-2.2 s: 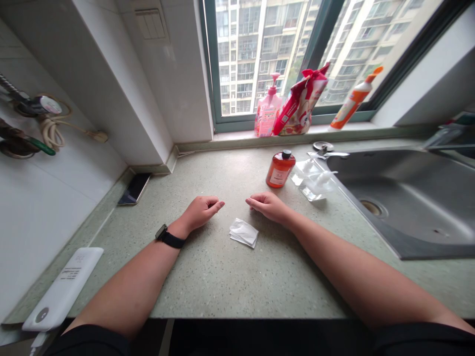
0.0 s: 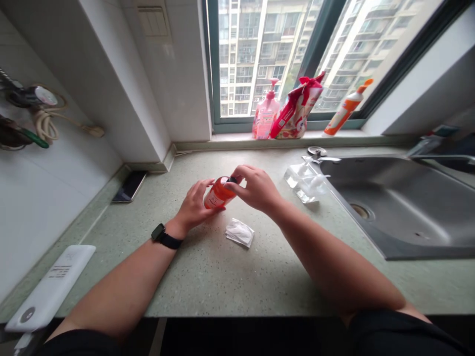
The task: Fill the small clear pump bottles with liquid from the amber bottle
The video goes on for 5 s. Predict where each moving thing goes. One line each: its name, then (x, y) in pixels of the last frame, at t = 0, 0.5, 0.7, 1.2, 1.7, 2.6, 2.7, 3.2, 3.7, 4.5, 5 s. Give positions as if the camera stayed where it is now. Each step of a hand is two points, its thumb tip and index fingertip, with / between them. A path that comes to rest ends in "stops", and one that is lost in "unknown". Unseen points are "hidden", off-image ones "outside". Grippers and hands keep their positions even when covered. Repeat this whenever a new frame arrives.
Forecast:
amber bottle: (219, 194) (214, 191) (215, 189) (215, 189) (215, 189) (209, 184) (208, 183) stops
small black bottle cap: (233, 182) (227, 181) (229, 181) (232, 181) (231, 182) (249, 161) (257, 157) (266, 186) (263, 192) stops
small clear square bottle: (309, 189) (309, 189) (309, 189) (309, 189) (309, 189) (309, 189) (309, 189) (309, 189) (309, 189) (309, 190) (287, 199)
white pump head with tube: (321, 178) (321, 178) (321, 178) (321, 178) (321, 178) (321, 178) (321, 178) (321, 178) (321, 178) (322, 179) (297, 184)
left hand: (225, 208)/(216, 182) (219, 202)/(214, 182) (219, 202)/(212, 181) (217, 200)/(211, 179) (217, 200)/(212, 180) (213, 196)/(204, 179) (212, 195)/(202, 179) (209, 192)/(192, 168) (233, 222)/(247, 220) (237, 228)/(239, 227) (236, 222)/(240, 206)
right hand: (228, 184)/(233, 184) (227, 183)/(223, 182) (227, 182)/(225, 172) (228, 184)/(234, 183) (230, 184)/(233, 185) (249, 166)/(247, 161) (256, 162)/(255, 157) (266, 192)/(261, 187) (262, 194)/(259, 184) (314, 184)/(317, 179) (288, 189)/(294, 187)

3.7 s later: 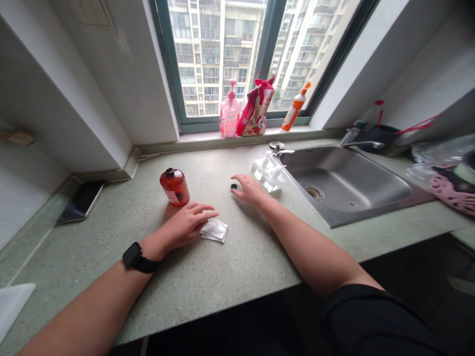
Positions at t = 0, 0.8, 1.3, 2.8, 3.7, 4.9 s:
small clear square bottle: (271, 180) (270, 180) (249, 191) (199, 206) stops
white pump head with tube: (279, 169) (281, 169) (260, 176) (207, 197) stops
left hand: (206, 221)/(220, 217) (210, 226)/(213, 224) (209, 220)/(212, 204) (207, 217)/(201, 195) (207, 218)/(194, 191) (206, 217)/(195, 190)
right hand: (233, 189)/(230, 180) (276, 174)/(278, 170) (253, 182)/(258, 179) (202, 204)/(202, 196) (206, 204)/(209, 198) (208, 204)/(209, 198)

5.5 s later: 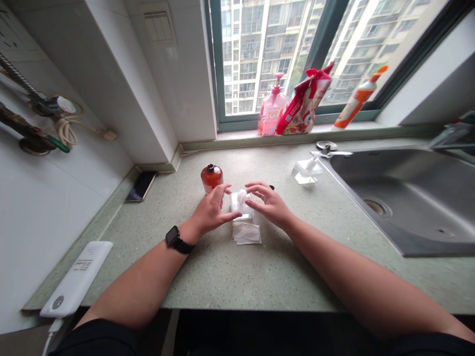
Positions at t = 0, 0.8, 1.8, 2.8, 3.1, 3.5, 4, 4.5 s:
white pump head with tube: (243, 196) (254, 185) (263, 188) (282, 184) (290, 189) stops
right hand: (244, 202)/(244, 195) (251, 192)/(250, 181) (264, 193)/(261, 187) (285, 191)/(285, 187) (293, 196)/(291, 191) (293, 196)/(291, 191) (292, 196)/(288, 190) (289, 195)/(287, 187)

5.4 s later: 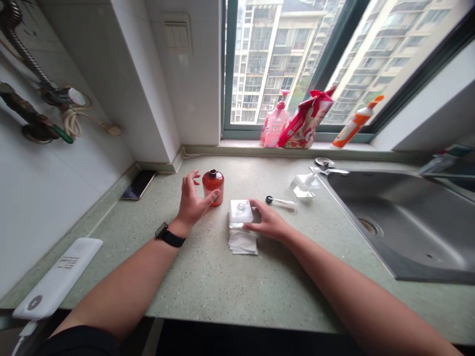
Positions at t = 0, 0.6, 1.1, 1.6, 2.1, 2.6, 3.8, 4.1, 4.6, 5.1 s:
amber bottle: (213, 188) (219, 190) (223, 193) (222, 191) (225, 192) (228, 195) stops
small clear square bottle: (240, 213) (254, 193) (261, 160) (260, 176) (261, 182) (262, 182) stops
left hand: (217, 192)/(199, 172) (224, 202)/(215, 185) (227, 205)/(220, 184) (225, 202)/(218, 180) (229, 206)/(221, 182) (233, 210)/(225, 184) (235, 212)/(226, 188) stops
right hand: (243, 228)/(243, 206) (251, 205)/(255, 187) (258, 174)/(266, 154) (259, 188)/(262, 166) (261, 194)/(259, 172) (262, 195)/(258, 172) (266, 190)/(260, 169) stops

